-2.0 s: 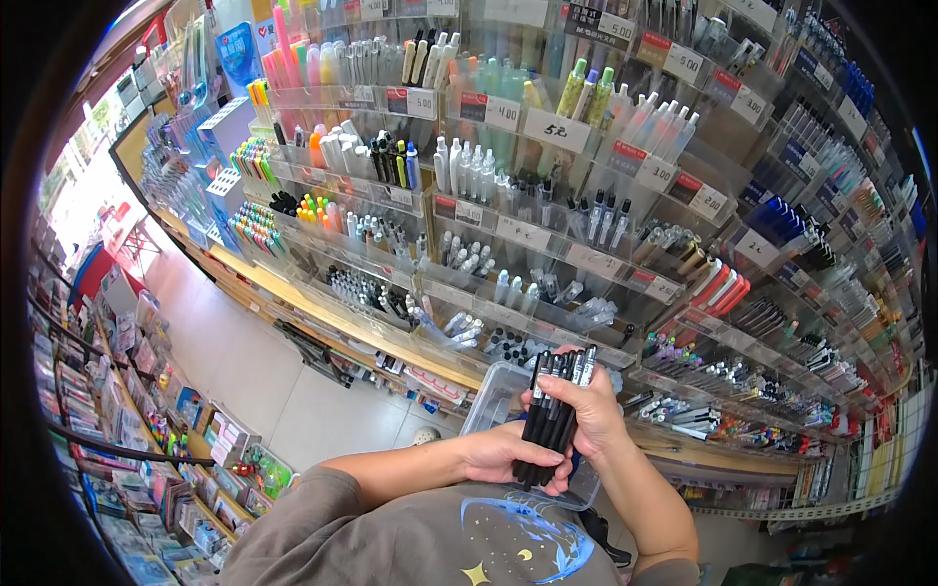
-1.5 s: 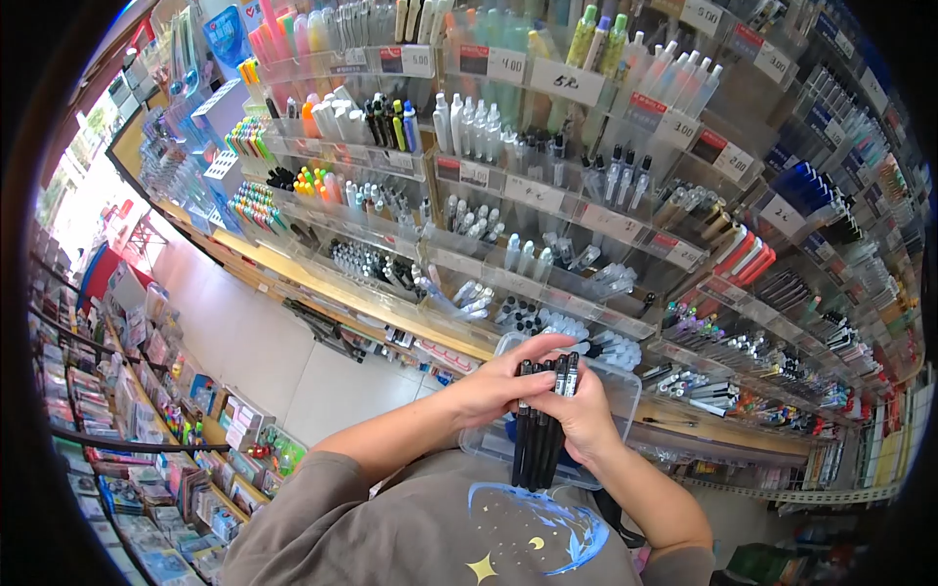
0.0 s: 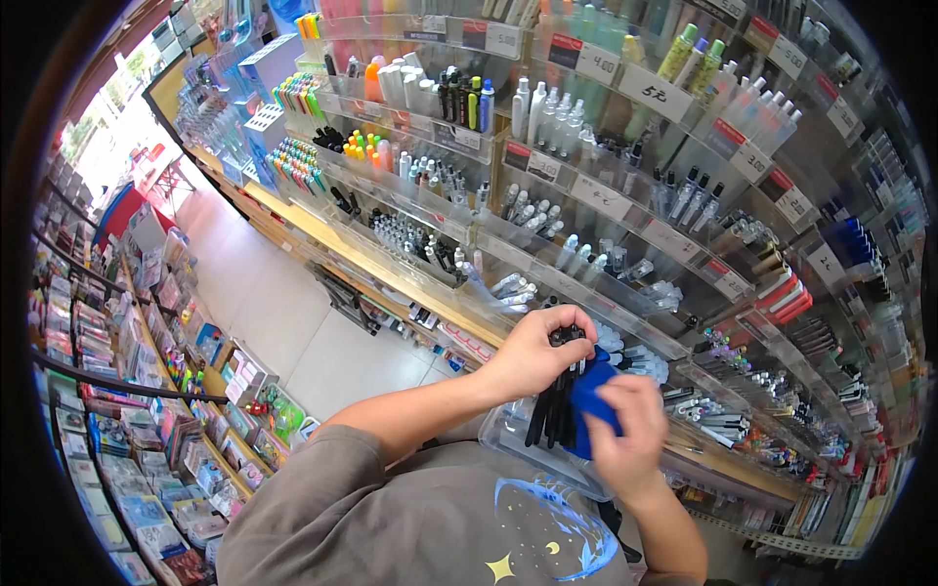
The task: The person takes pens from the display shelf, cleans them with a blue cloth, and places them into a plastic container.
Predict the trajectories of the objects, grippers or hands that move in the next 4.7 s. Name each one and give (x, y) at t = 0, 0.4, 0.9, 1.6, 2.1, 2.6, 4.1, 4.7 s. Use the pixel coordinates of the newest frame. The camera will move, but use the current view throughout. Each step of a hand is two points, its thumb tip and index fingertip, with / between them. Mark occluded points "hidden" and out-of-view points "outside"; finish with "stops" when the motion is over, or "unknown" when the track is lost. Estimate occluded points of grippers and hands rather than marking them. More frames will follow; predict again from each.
bunch of black pens: (558, 393) (553, 355) (569, 365) (571, 368) (575, 370) (575, 375) (565, 408) (561, 409)
blue cloth: (594, 398) (576, 419) (594, 445) stops
left hand: (591, 347)/(592, 344) (575, 294)/(575, 289) (593, 300)/(594, 293) (578, 291)/(611, 261) (583, 327)/(614, 319) (578, 332)/(612, 328) (585, 415)/(594, 407) (582, 414)/(592, 406)
right hand: (591, 413)/(602, 393) (554, 455)/(554, 437) (624, 366)/(607, 358) (557, 417)/(542, 400) (577, 407)/(541, 388) (583, 412)/(538, 393) unknown

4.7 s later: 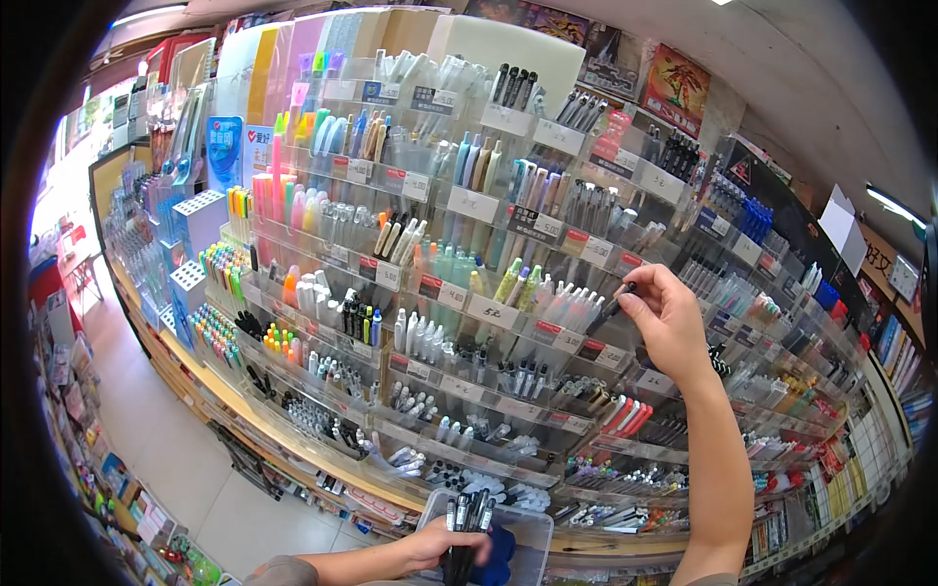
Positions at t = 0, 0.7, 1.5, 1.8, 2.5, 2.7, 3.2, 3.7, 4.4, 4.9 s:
black pen: hidden hidden (488, 540) (520, 508) (627, 317) (621, 318) (609, 324) (604, 328) hidden hidden
black pen: hidden hidden hidden hidden hidden hidden hidden hidden (483, 532) (611, 403)
right hand: (624, 298)/(628, 285) (613, 307)/(617, 297) (493, 518)/(502, 502) (542, 474)/(545, 459) (640, 305)/(643, 307) (632, 291)/(635, 296) (610, 306)/(616, 311) (608, 310)/(613, 312) (490, 521)/(497, 517) (649, 390)/(647, 375)

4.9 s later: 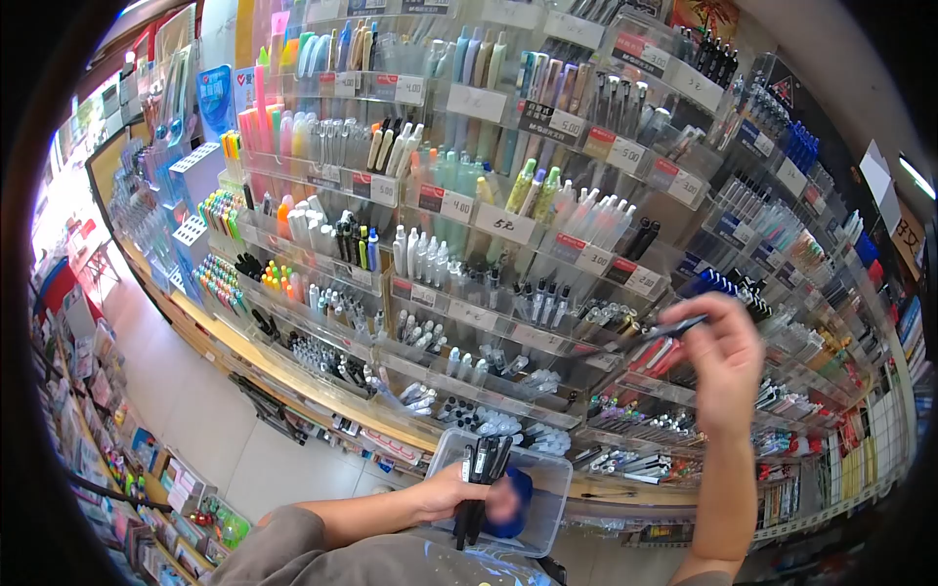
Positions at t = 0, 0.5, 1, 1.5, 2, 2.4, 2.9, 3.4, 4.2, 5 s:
black pen: (645, 337) (670, 238) (646, 245) hidden hidden hidden hidden hidden hidden hidden
black pen: hidden hidden hidden hidden (492, 488) (533, 449) (755, 250) (690, 243) (675, 242) (663, 249)
right hand: (690, 325)/(688, 306) (690, 228)/(685, 212) (658, 249)/(652, 226) (536, 438)/(533, 415) (508, 463)/(506, 452) (567, 417)/(567, 399) (820, 273)/(824, 249) (720, 232)/(720, 211) (706, 218)/(705, 203) (684, 231)/(682, 217)

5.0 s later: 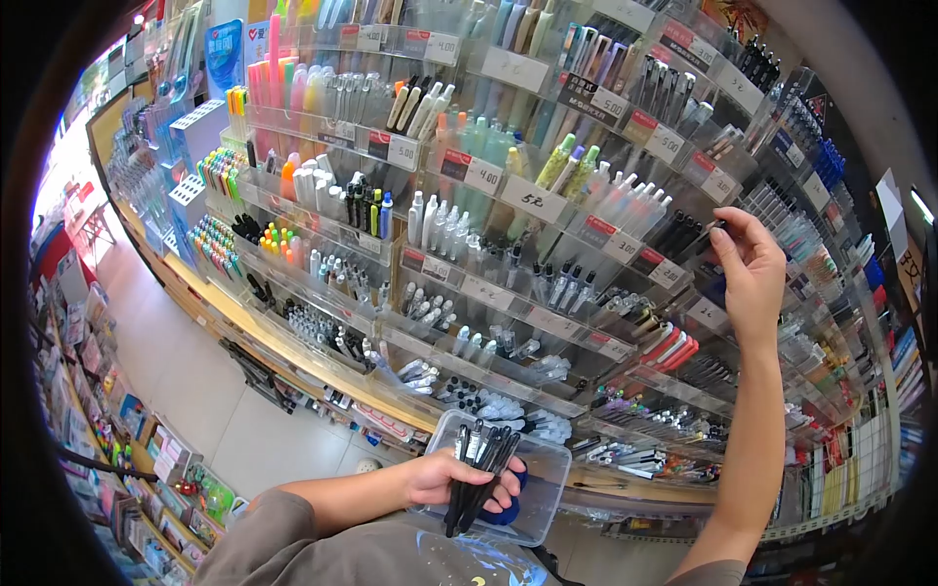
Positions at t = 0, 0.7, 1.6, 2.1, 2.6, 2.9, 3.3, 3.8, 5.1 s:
bunch of black pens: (478, 476) (474, 475) (470, 477) (470, 479) (471, 479) (473, 482) (481, 492) (653, 369) (693, 231)
black pen: hidden hidden (793, 253) (718, 240) (696, 251) hidden hidden hidden hidden
left hand: (489, 475)/(519, 466) (490, 474)/(515, 465) (492, 478)/(520, 471) (490, 479)/(518, 474) (493, 480)/(518, 476) (494, 488)/(517, 487) (506, 512)/(504, 517) (506, 511)/(519, 506) (502, 506)/(511, 506)
right hand: (716, 230)/(715, 215) (546, 414)/(549, 393) (849, 274)/(850, 254) (735, 230)/(728, 216) (706, 261)/(706, 238) (714, 263)/(722, 237) (477, 482)/(475, 448) (681, 334)/(697, 332) (686, 185)/(725, 197)

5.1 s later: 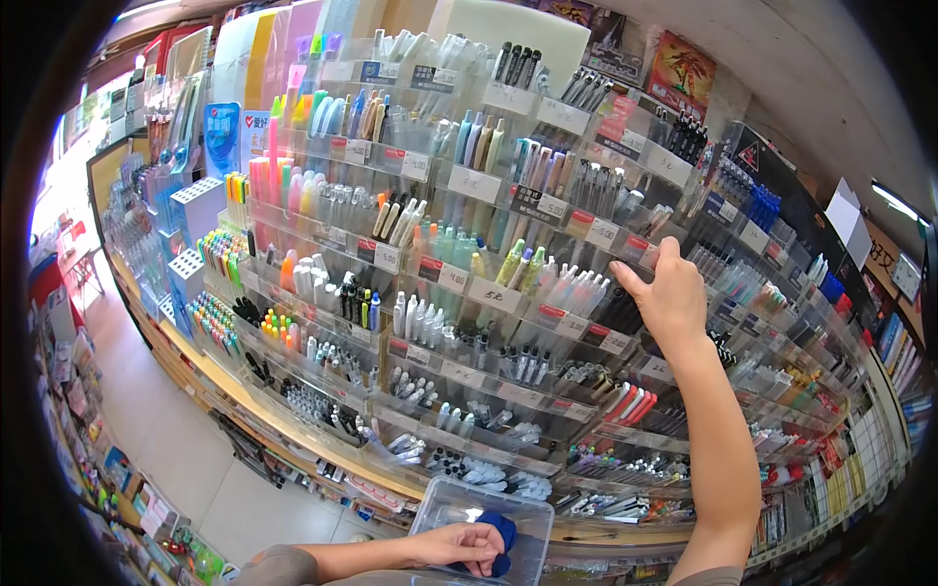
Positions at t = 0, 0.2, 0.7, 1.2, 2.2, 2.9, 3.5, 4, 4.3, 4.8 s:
clear plastic container: (482, 535) (482, 535) (478, 536) (462, 534) (391, 507) stops
bunch of white pens: (579, 292) (579, 292) (579, 292) (575, 290) (554, 293) (554, 288) (576, 273) (498, 403) (395, 505) (403, 506)
left hand: (492, 553)/(501, 553) (492, 552)/(500, 552) (434, 501)/(426, 477) (417, 511)/(410, 489) (351, 480)/(347, 460) (354, 480)/(350, 464) (356, 482)/(352, 464) (365, 461)/(386, 423) (414, 512)/(424, 508) (399, 519)/(405, 508)
right hand: (621, 265)/(658, 268) (636, 265)/(661, 270) (625, 282)/(626, 268) (584, 255)/(587, 256) (530, 277)/(562, 268) (538, 266)/(560, 269) (579, 212)/(603, 224) (515, 330)/(508, 325) (369, 458)/(389, 452) (561, 256)/(550, 247)

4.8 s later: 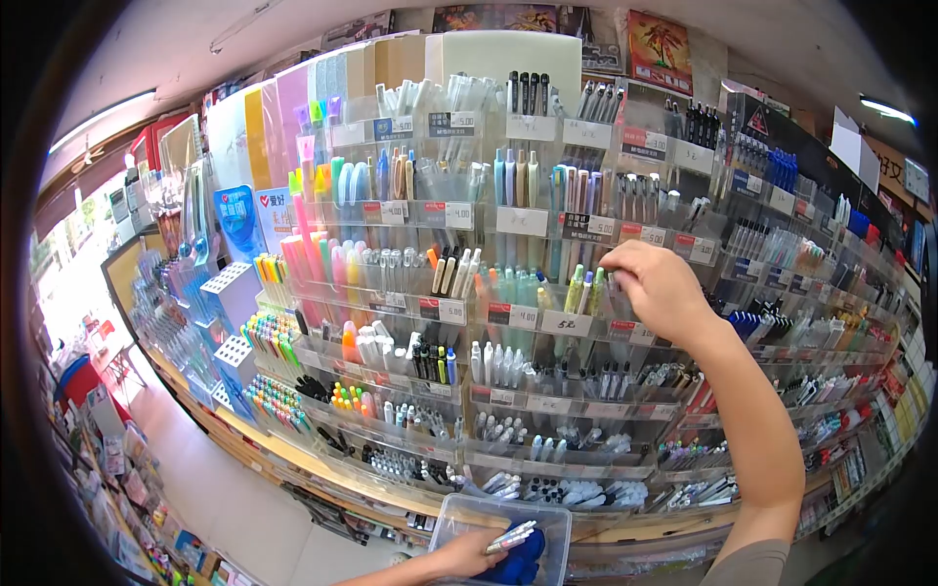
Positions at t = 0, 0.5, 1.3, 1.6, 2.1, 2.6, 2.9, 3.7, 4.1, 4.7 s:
bunch of white pens: (506, 541) (504, 542) (503, 539) (503, 540) (504, 538) (507, 537) (507, 537) (496, 528) (479, 525) (489, 517)
small bunch of white pens: (616, 294) (615, 298) (624, 302) (622, 302) hidden hidden hidden (669, 257) (539, 513) (500, 513)
left hand: (506, 554)/(510, 542) (507, 554)/(511, 538) (509, 555)/(508, 545) (508, 554)/(507, 546) (508, 553)/(507, 543) (505, 551)/(507, 537) (504, 550)/(503, 538) (503, 544)/(508, 530) (489, 512)/(502, 522) (493, 548)/(497, 534)
right hand: (621, 272)/(609, 265) (614, 283)/(608, 279) (611, 297)/(601, 286) (612, 300)/(603, 289) (630, 285)/(632, 285) (621, 289)/(620, 290) (638, 317)/(620, 298) (715, 231)/(700, 220) (577, 489)/(565, 478) (520, 506)/(520, 490)

